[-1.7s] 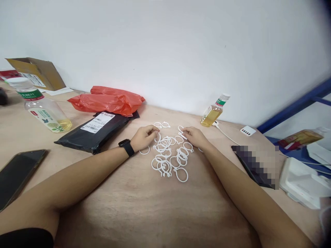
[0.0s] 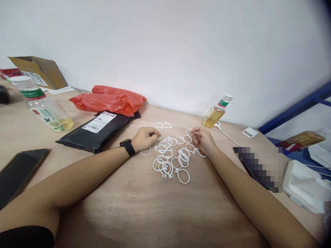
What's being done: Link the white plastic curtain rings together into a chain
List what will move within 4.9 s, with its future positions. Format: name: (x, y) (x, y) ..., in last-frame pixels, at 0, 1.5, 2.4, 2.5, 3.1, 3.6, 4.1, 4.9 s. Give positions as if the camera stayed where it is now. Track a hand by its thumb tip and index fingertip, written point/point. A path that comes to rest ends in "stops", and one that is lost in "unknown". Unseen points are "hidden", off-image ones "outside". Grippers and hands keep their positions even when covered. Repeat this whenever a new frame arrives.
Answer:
white plastic curtain ring: (189, 132) (186, 139) hidden hidden hidden hidden hidden hidden
white plastic curtain ring: (159, 125) (159, 125) (158, 127) (159, 129) (163, 139) (162, 138) (162, 138) hidden
white plastic curtain ring: (167, 125) (167, 125) (162, 126) (164, 126) (166, 140) (166, 138) (165, 138) (176, 140)
left hand: (155, 137)/(160, 137) (163, 138)/(160, 140) (159, 133)/(159, 130) (159, 133)/(159, 131) (166, 142)/(167, 137) (166, 140)/(167, 136) (162, 136)/(163, 135) (157, 138)/(163, 139)
right hand: (195, 133)/(194, 132) (182, 128)/(182, 131) (162, 129)/(161, 130) (163, 132)/(162, 132) (163, 142)/(166, 135) (167, 138)/(168, 131) (165, 140)/(165, 137) (181, 135)/(180, 134)

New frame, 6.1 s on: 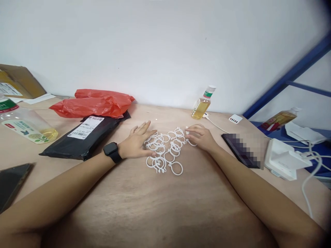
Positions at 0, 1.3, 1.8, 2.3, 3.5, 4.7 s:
pile of white plastic curtain rings: (165, 149) (164, 158) (165, 159) (165, 163) (161, 162) (161, 162)
white plastic curtain ring: hidden (163, 137) (163, 137) (168, 140) (158, 142) (165, 130)
left hand: (155, 155)/(156, 132) (159, 173)/(168, 142) (162, 165)/(165, 141) (162, 162)/(167, 144) (159, 142)/(159, 141) (155, 137)/(157, 135)
right hand: (186, 135)/(184, 129) (173, 161)/(166, 144) (171, 155)/(164, 141) (169, 142)/(166, 140) (161, 140)/(158, 140) (167, 133)/(165, 131)

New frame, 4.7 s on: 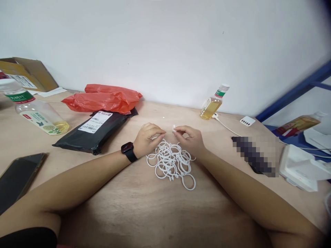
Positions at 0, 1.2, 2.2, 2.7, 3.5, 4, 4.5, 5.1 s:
white plastic curtain ring: hidden (163, 139) (169, 143) (169, 144) (181, 125) stops
white plastic curtain ring: hidden hidden hidden hidden (157, 141) (160, 131) (165, 136) (167, 137)
left hand: (163, 135)/(165, 133) (163, 144)/(161, 144) (167, 142)/(168, 142) (167, 142)/(169, 143) (154, 138)/(157, 139) (159, 136)/(160, 136) (166, 142)/(165, 139) (166, 140)/(166, 140)
right hand: (175, 132)/(173, 130) (177, 135)/(174, 132) (171, 140)/(168, 142) (170, 141)/(168, 143) (182, 132)/(178, 123) (174, 134)/(172, 132) (168, 141)/(167, 141) (169, 142)/(166, 138)

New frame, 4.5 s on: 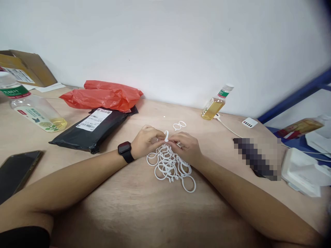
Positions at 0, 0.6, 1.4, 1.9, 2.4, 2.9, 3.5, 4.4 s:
white plastic curtain ring: (167, 136) (168, 137) (179, 126) (179, 125) (179, 125) (179, 125) (179, 125) hidden
white plastic curtain ring: hidden hidden (147, 141) (155, 130) (167, 140) (170, 139) (170, 139) (179, 126)
left hand: (167, 142)/(165, 140) (167, 141)/(167, 140) (147, 133)/(151, 132) (155, 127)/(157, 127) (164, 136)/(167, 135) (170, 142)/(170, 138) (169, 142)/(169, 141) (160, 143)/(165, 143)
right hand: (169, 142)/(167, 141) (170, 142)/(167, 138) (182, 130)/(179, 125) (177, 133)/(175, 130) (167, 146)/(166, 143) (172, 141)/(168, 139) (172, 141)/(170, 141) (185, 128)/(182, 125)

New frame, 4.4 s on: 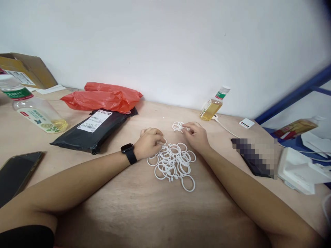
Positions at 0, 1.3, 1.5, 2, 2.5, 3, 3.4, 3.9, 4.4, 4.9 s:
white plastic curtain ring: (163, 143) (169, 141) (169, 143) (176, 127) (178, 126) hidden hidden hidden hidden hidden
white plastic curtain ring: hidden hidden hidden hidden (166, 146) (169, 141) (169, 142) (181, 126) hidden hidden
white plastic curtain ring: hidden hidden hidden hidden hidden hidden hidden hidden (172, 149) (173, 141)
left hand: (160, 144)/(165, 143) (168, 143)/(168, 141) (168, 143)/(168, 142) (164, 137)/(166, 135) (167, 147)/(167, 145) (167, 140)/(168, 140) (169, 142)/(169, 142) (165, 139)/(167, 138) (166, 149)/(167, 150) (169, 145)/(170, 140)
right hand: (184, 129)/(181, 126) (170, 142)/(168, 143) (171, 142)/(169, 144) (179, 132)/(175, 129) (183, 130)/(179, 122) (170, 141)/(167, 139) (170, 142)/(169, 142) (182, 129)/(180, 128) (174, 145)/(171, 146) (174, 137)/(175, 137)

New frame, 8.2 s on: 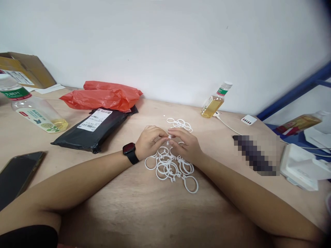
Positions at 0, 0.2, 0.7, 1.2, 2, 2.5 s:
white plastic curtain ring: hidden hidden (181, 146) (178, 138) (171, 144) (170, 141)
right hand: (171, 140)/(167, 137) (171, 138)/(169, 135) (183, 140)/(175, 139) (178, 136)/(177, 136) (173, 140)/(171, 139) (171, 141)/(170, 139)

